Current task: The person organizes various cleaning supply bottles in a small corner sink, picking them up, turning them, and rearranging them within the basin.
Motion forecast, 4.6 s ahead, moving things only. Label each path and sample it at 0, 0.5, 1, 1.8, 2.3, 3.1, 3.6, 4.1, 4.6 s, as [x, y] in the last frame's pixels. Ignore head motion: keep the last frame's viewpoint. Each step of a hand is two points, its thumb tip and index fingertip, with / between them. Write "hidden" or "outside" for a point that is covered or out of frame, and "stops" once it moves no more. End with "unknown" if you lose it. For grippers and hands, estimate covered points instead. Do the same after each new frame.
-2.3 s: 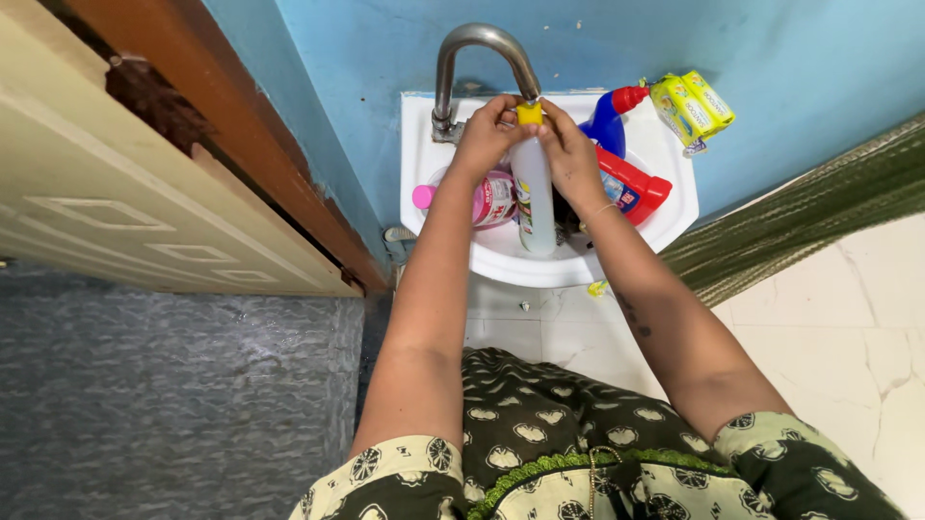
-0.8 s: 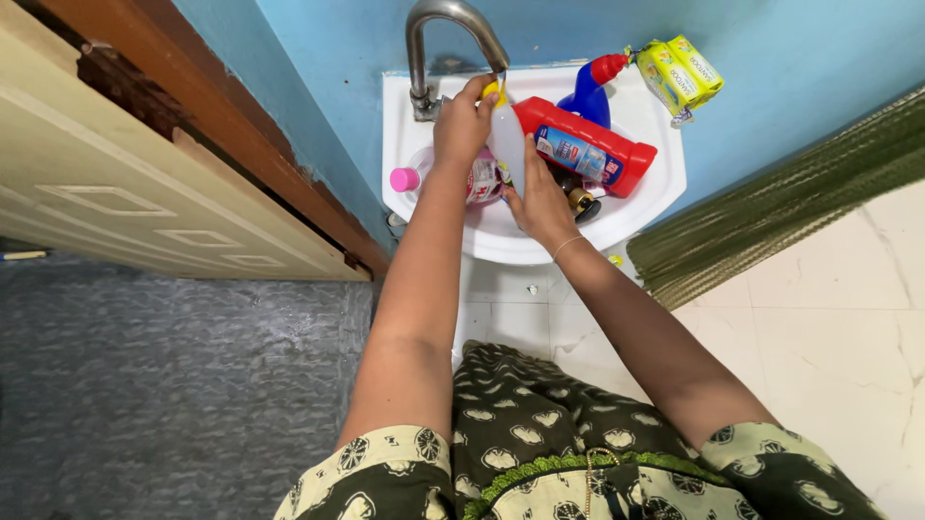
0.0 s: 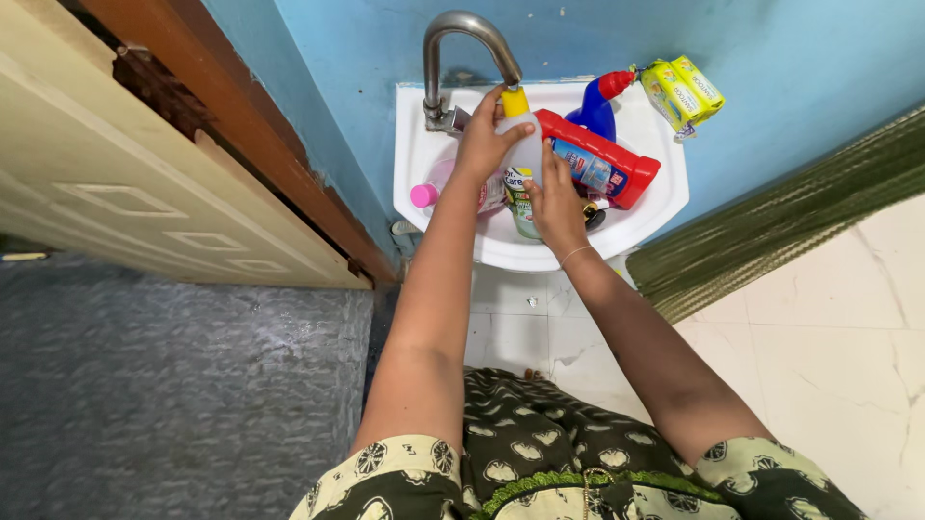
left hand: [530, 129]/[503, 82] [540, 125]/[506, 97] [530, 123]/[497, 83] [511, 108]/[480, 69] [525, 123]/[499, 67] [499, 117]/[502, 87] [533, 127]/[530, 108] [513, 101]/[513, 96] [488, 86]/[500, 95]
right hand: [526, 180]/[549, 139] [520, 189]/[555, 137] [518, 194]/[538, 147] [522, 184]/[560, 139] [527, 186]/[561, 141] [504, 199]/[541, 142] stops

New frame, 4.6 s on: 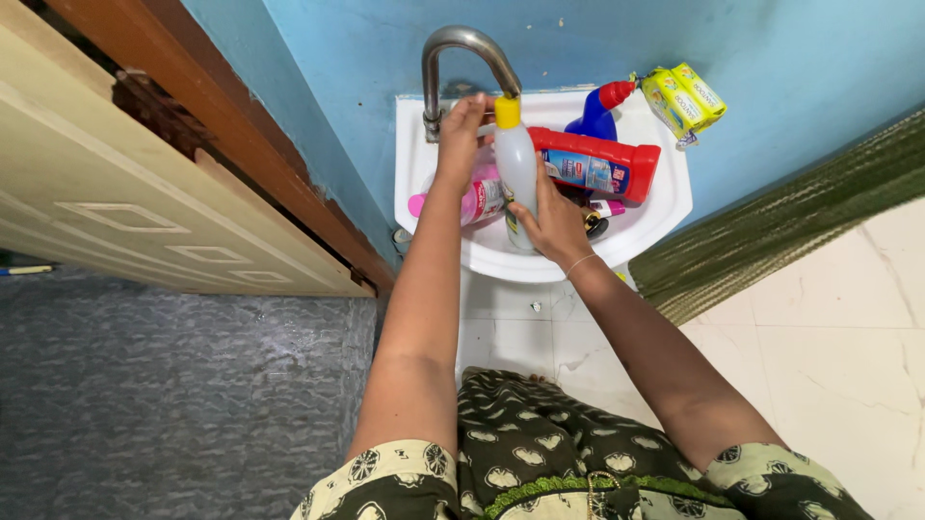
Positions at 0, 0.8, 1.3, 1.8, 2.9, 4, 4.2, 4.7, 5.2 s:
translucent bottle with yellow cap and green label: [516, 170] [525, 175] [530, 178] [523, 179] [518, 177] [516, 177] [531, 192] [543, 185] [541, 183]
left hand: [486, 95]/[498, 105] [519, 131]/[506, 102] [516, 114]/[528, 100] [526, 107]/[502, 118] [514, 118]/[500, 95] [507, 112]/[492, 121] [520, 120]/[523, 116] [523, 127]/[504, 95] [492, 134]/[457, 108]
right hand: [510, 207]/[547, 150] [514, 200]/[559, 142] [514, 206]/[563, 141] [533, 183]/[548, 142] [510, 206]/[533, 147] [523, 198]/[529, 139] [509, 170]/[525, 118] [508, 110]/[517, 102] [509, 99]/[512, 106]

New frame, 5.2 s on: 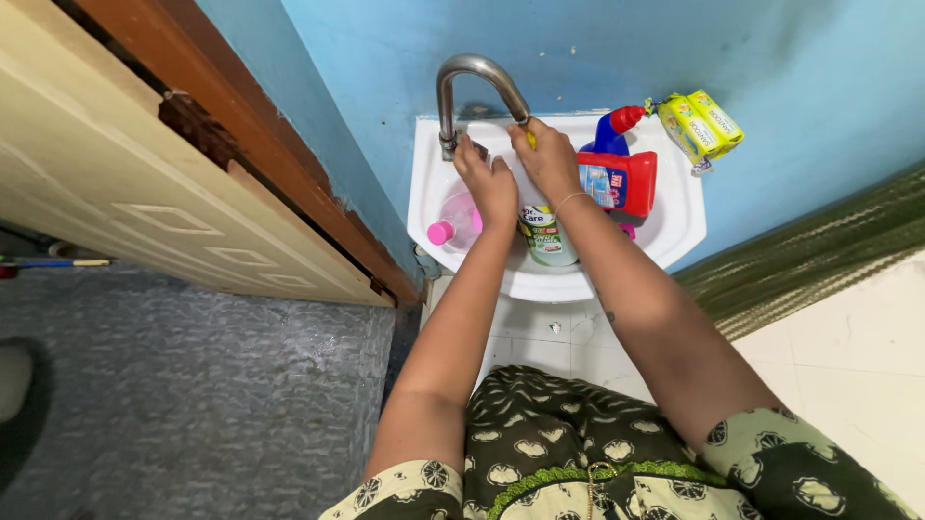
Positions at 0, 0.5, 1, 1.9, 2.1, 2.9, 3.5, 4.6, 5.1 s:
left hand: [497, 159]/[465, 135] [499, 160]/[480, 126] [456, 149]/[458, 124] [519, 124]/[535, 124] [513, 126]/[529, 125] [509, 141]/[503, 140] [545, 112]/[560, 116] [543, 147]/[549, 140] [526, 130]/[535, 119]
right hand: [511, 127]/[515, 134] [510, 132]/[519, 134] [508, 134]/[515, 134] [560, 148]/[568, 145] [546, 153]/[555, 145] [534, 171]/[547, 152] [540, 182]/[554, 160] [551, 166]/[566, 141] [536, 177]/[552, 147]

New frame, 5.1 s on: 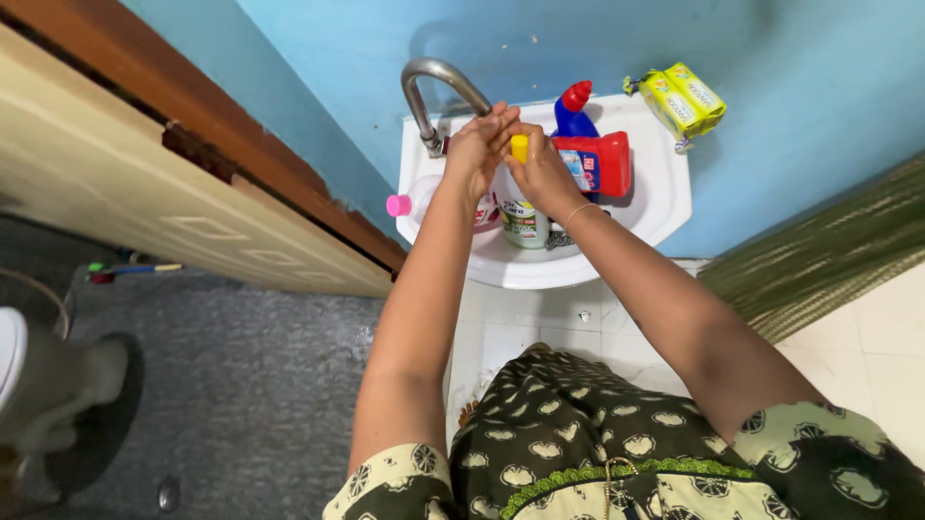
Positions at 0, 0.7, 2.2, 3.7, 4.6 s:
left hand: [495, 116]/[504, 104] [538, 195]/[513, 135] [545, 199]/[513, 151] [530, 214]/[505, 159] [530, 208]/[507, 158]
right hand: [507, 162]/[518, 130] [523, 148]/[530, 115] [534, 85]/[533, 91] [535, 83]/[537, 91] [514, 96]/[502, 105]

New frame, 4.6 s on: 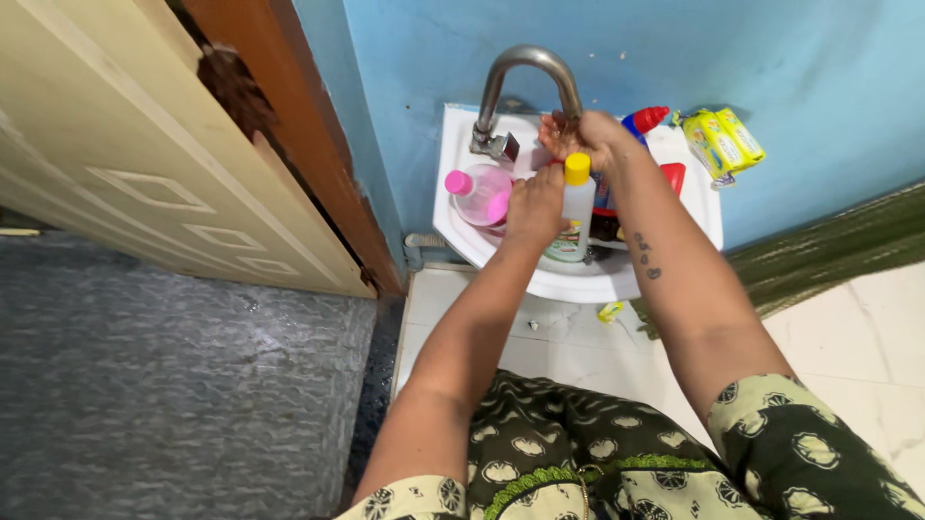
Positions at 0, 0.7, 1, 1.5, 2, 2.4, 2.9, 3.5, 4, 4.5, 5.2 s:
left hand: [567, 227]/[556, 172] [567, 231]/[556, 173] [567, 232]/[558, 172] [569, 229]/[557, 164] [566, 227]/[555, 165] [566, 229]/[554, 163] [566, 230]/[555, 169] [575, 229]/[560, 173] [564, 223]/[548, 171] [556, 219]/[539, 164] [524, 124]/[531, 125]
right hand: [564, 110]/[552, 116] [613, 92]/[603, 112] [598, 110]/[588, 137] [568, 116]/[552, 124] [561, 121]/[561, 123] [590, 85]/[591, 103] [600, 99]/[594, 123] [555, 123]/[553, 130] [591, 93]/[575, 112] [563, 217]/[586, 177] [561, 236]/[587, 188]

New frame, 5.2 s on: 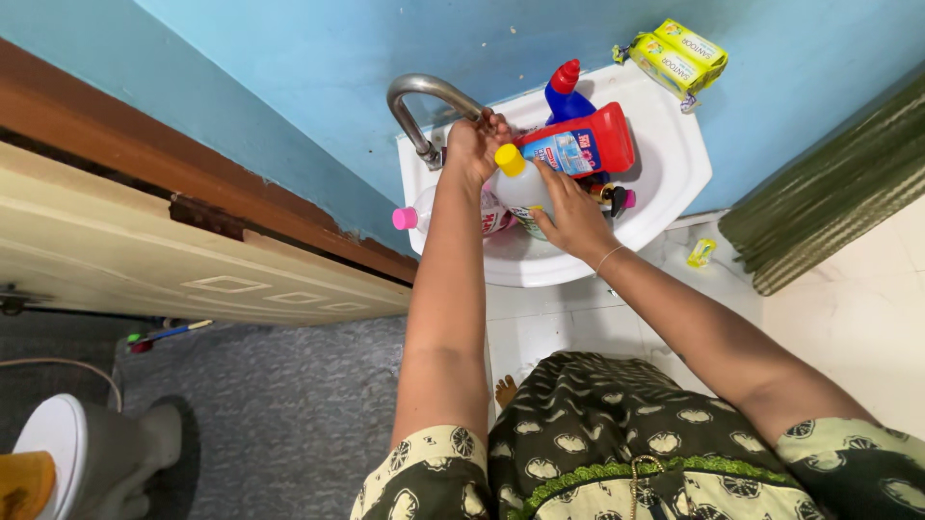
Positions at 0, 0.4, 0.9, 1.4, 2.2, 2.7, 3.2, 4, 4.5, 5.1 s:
translucent bottle with yellow cap and green label: [525, 192] [523, 197] [519, 189] [523, 191] [540, 186] [552, 180] [542, 178] [530, 183] stops
left hand: [481, 116]/[485, 115] [469, 126]/[470, 129] [488, 95]/[511, 103] [480, 121]/[498, 135] [505, 108]/[509, 111] [541, 70]/[565, 76] [511, 94]/[535, 106] [485, 105]/[494, 104] [481, 94]/[479, 108] [508, 99]/[530, 107]
right hand: [533, 212]/[539, 159] [535, 214]/[538, 160] [530, 209]/[538, 156] [534, 211]/[542, 157] [550, 204]/[561, 149] [561, 193]/[577, 137] [548, 195]/[564, 139] [536, 202]/[552, 148] stops

